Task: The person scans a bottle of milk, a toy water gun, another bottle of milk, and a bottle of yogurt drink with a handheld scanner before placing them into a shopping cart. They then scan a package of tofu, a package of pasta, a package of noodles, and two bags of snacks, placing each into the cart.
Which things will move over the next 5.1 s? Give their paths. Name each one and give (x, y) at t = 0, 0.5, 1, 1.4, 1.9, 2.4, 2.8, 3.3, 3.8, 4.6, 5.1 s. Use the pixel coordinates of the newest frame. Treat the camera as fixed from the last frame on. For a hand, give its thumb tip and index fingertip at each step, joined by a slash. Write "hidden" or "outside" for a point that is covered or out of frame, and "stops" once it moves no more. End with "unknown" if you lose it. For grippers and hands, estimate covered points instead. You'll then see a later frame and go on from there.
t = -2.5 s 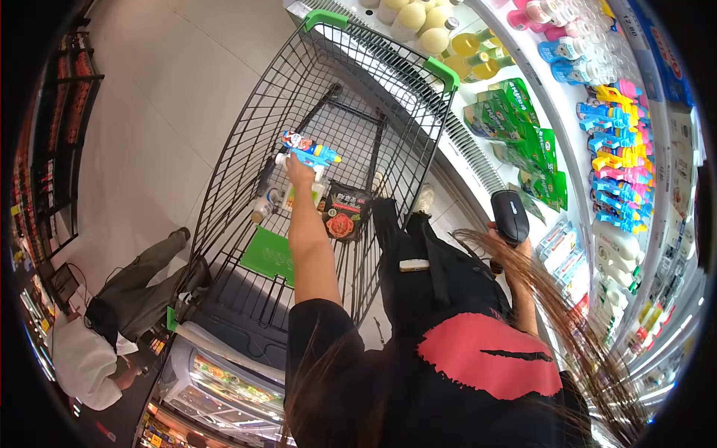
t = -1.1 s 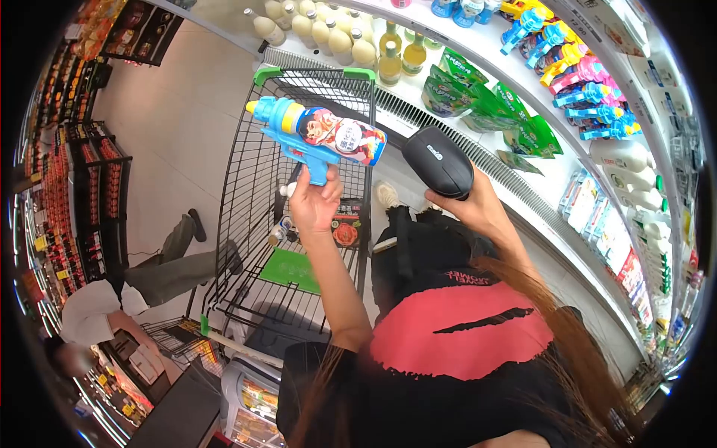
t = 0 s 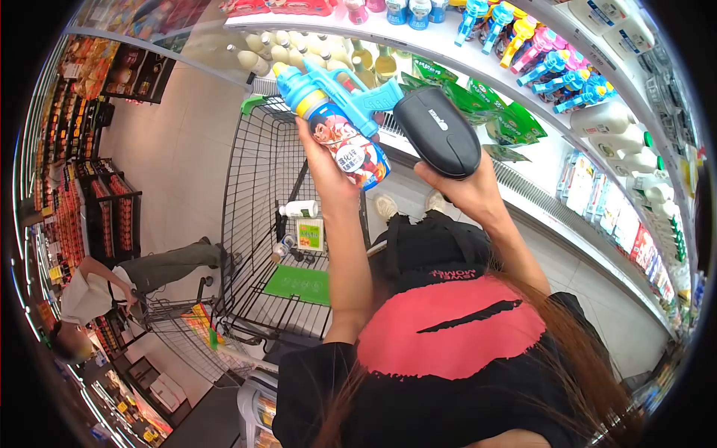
blue toy water gun bottle: (333, 121) (339, 126) (378, 92) (417, 37) (431, 16) (439, 11) (447, 8) stops
black handheld barcode scanner: (437, 132) (430, 184) (496, 156) (553, 183) (553, 172) (550, 166) (553, 171) (467, 200) (471, 272) (489, 293) (524, 270)
shopping cart with green trim: (286, 230) (286, 230) (286, 230) (286, 230) (286, 230) (286, 230) (286, 230) (297, 246) (309, 253) (348, 275) (371, 276)
left hand: (289, 119)/(332, 95) (310, 122)/(345, 94) (365, 77)/(382, 66) (448, 30)/(412, 15) (459, 13)/outside (468, 14)/outside (462, 17)/outside (327, 355)/(314, 368) (368, 341)/(343, 351) (443, 320)/(432, 320) (491, 269)/(472, 255)
right hand: (414, 176)/(427, 132) (433, 224)/(429, 175) (488, 187)/(487, 166) (544, 199)/(547, 195) (547, 188)/(548, 180) (546, 185)/(546, 176) (547, 187)/(546, 187) (474, 224)/(469, 205) (480, 294)/(473, 268) (495, 313)/(490, 290) (526, 288)/(524, 272)

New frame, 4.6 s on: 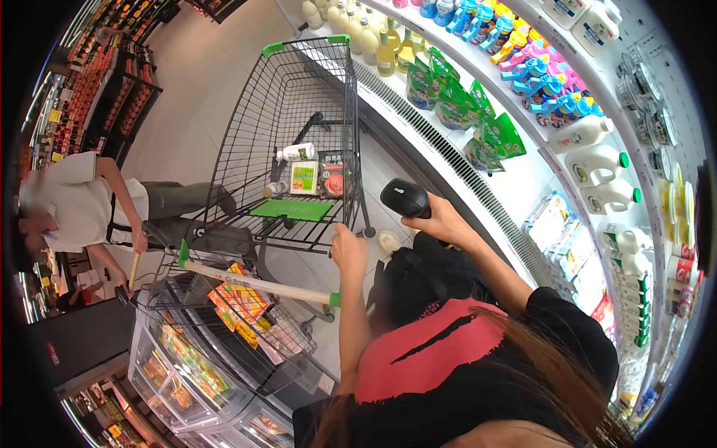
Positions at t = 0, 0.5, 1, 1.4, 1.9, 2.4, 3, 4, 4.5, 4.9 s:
black handheld barcode scanner: (406, 199) (449, 190) (455, 171) (462, 155) (435, 142) (429, 131) (402, 100) (431, 93) (474, 83) (476, 92)
shopping cart with green trim: (291, 168) (310, 166) (334, 150) (340, 135) (306, 101) (298, 95) (284, 79) (293, 91) stops
white milk bottle with green label: (297, 152) (297, 152) (297, 152) (297, 152) (297, 152) (307, 136) (297, 110) (377, 25) (403, 38) (400, 46)
left hand: (354, 238)/(343, 232) (419, 196)/(405, 178) (384, 221)/(370, 231) (383, 202)/(371, 210) (307, 142)/(303, 146) (303, 126)/(309, 132) (292, 112)/(296, 114) (341, 11)/(383, 13) (371, 18)/(422, 22) (372, 27)/(429, 27)
right hand: (405, 221)/(408, 202) (447, 210)/(450, 199) (453, 195)/(454, 186) (460, 175)/(460, 163) (429, 160)/(436, 146) (412, 146)/(426, 136) (391, 116)/(401, 102) (418, 108)/(434, 94) (458, 102)/(470, 84) (463, 113)/(476, 88)

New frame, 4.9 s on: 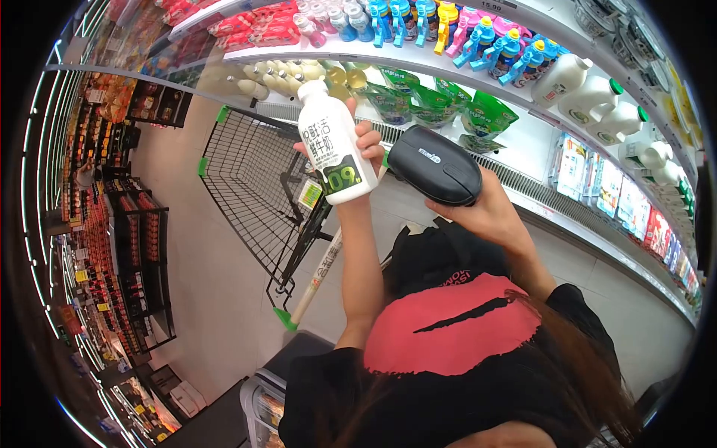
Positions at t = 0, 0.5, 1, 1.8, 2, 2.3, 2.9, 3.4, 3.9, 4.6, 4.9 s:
black handheld barcode scanner: (434, 167) (451, 190) (468, 188) (463, 170) (441, 181) (415, 204) (391, 204) (456, 168) (607, 174) (627, 223) (612, 212)
white milk bottle with green label: (335, 146) (341, 151) (363, 154) (363, 149) (354, 151) (340, 156) (324, 183) (366, 167) (626, 93) hidden hidden
left hand: (296, 146)/(349, 99) (331, 142)/(361, 106) (344, 138)/(391, 109) (326, 144)/(356, 124) (323, 149)/(341, 129) (321, 157)/(328, 138) (305, 170)/(313, 155) (339, 197)/(332, 152) (610, 132)/outside unknown
right hand: (430, 205)/(432, 158) (449, 231)/(446, 181) (466, 227)/(463, 175) (454, 210)/(455, 168) (436, 221)/(436, 182) (420, 236)/(418, 191) (394, 237)/(396, 203) (418, 209)/(434, 161) (605, 196)/(583, 157) (618, 238)/(611, 217) (603, 233)/(595, 207)

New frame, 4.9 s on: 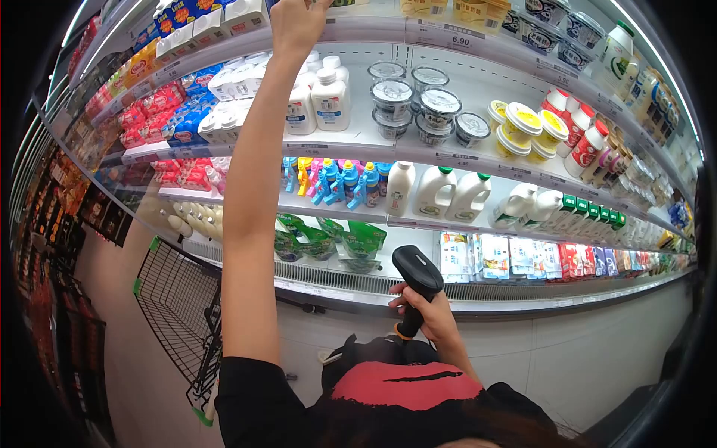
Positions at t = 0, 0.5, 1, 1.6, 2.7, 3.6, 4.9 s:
black handheld barcode scanner: (418, 271) (315, 276) (213, 292) (218, 286) (280, 291) (417, 343) (556, 282)
shopping cart with green trim: (188, 319) (188, 319) (166, 308) (178, 310) (198, 304) stops
beige yogurt drink bottle with blue label: hidden hidden (220, 345) (202, 334) (219, 268) (368, 294) (606, 197)
left hand: outside (214, 268)/(209, 261) (213, 335)/(214, 340) (203, 343)/(203, 338) (204, 263)/(229, 247) (332, 274)/(375, 269) (611, 215)/(585, 159)
right hand: (407, 291)/(403, 275) (308, 291)/(312, 281) (210, 308)/(217, 303) (213, 301)/(223, 301) (250, 297)/(267, 284) (407, 375)/(413, 348) (545, 300)/(553, 282)

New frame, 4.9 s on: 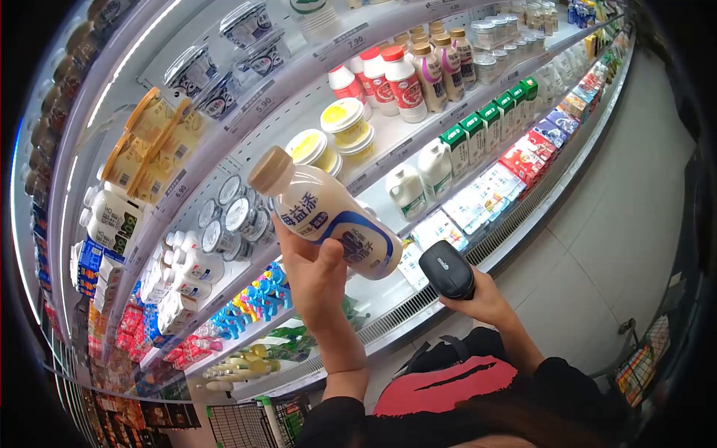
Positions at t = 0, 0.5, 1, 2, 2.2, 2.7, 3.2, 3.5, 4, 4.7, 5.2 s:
black handheld barcode scanner: (447, 270) (537, 211) (515, 210) (349, 437) (339, 447) (314, 447) outside (351, 435) (415, 397) (550, 319) (604, 251)
shopping cart with green trim: (252, 426) (252, 426) (252, 426) (266, 438) (272, 440) (301, 446) (314, 446) (328, 441) (365, 430) (459, 394) (518, 348)
beige yogurt drink bottle with blue label: (327, 215) outside hidden hidden hidden hidden hidden hidden hidden hidden hidden
left hand: (332, 244)/(293, 189) outside outside outside outside outside outside outside (431, 428)/(441, 430) (549, 357)/(549, 363) (600, 279)/(595, 286)
right hand: (442, 301)/(446, 271) (535, 236)/(533, 220) (516, 235)/(512, 221) outside/(352, 434) outside/(337, 443) outside/(315, 444) outside/(333, 446) (367, 446)/(358, 432) (435, 403)/(416, 394) (566, 321)/(551, 312) (616, 254)/(603, 249)

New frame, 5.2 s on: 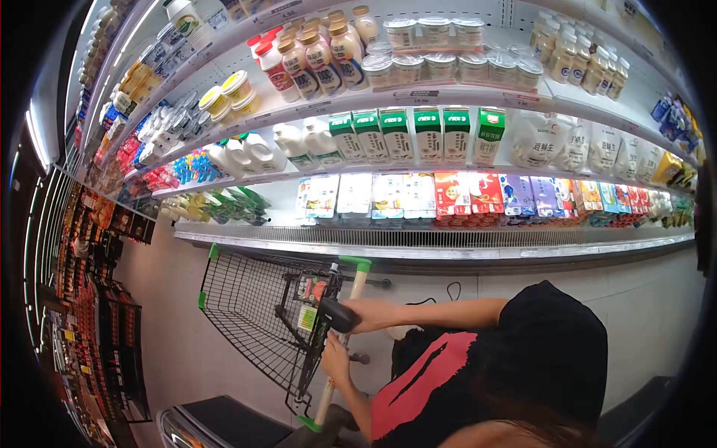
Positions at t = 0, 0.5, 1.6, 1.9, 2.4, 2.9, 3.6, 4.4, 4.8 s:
black handheld barcode scanner: (338, 315) (452, 306) (607, 316) (633, 304) (660, 290) (679, 283) (694, 270) hidden hidden
shopping cart with green trim: (282, 314) (392, 310) (578, 331) (614, 303) (646, 281) (672, 285) (690, 270) hidden hidden
left hand: (332, 334)/(340, 339) (429, 331)/(424, 339) (588, 339)/(576, 348) (613, 328)/(602, 337) (640, 315)/(633, 324) (665, 304)/(657, 313) (685, 287)/(681, 295) unknown
right hand: (350, 335)/(346, 315) (464, 320)/(455, 301) (613, 327)/(607, 312) (638, 315)/(632, 303) (664, 297)/(658, 289) (681, 292)/(678, 283) (695, 275)/(693, 269) unknown

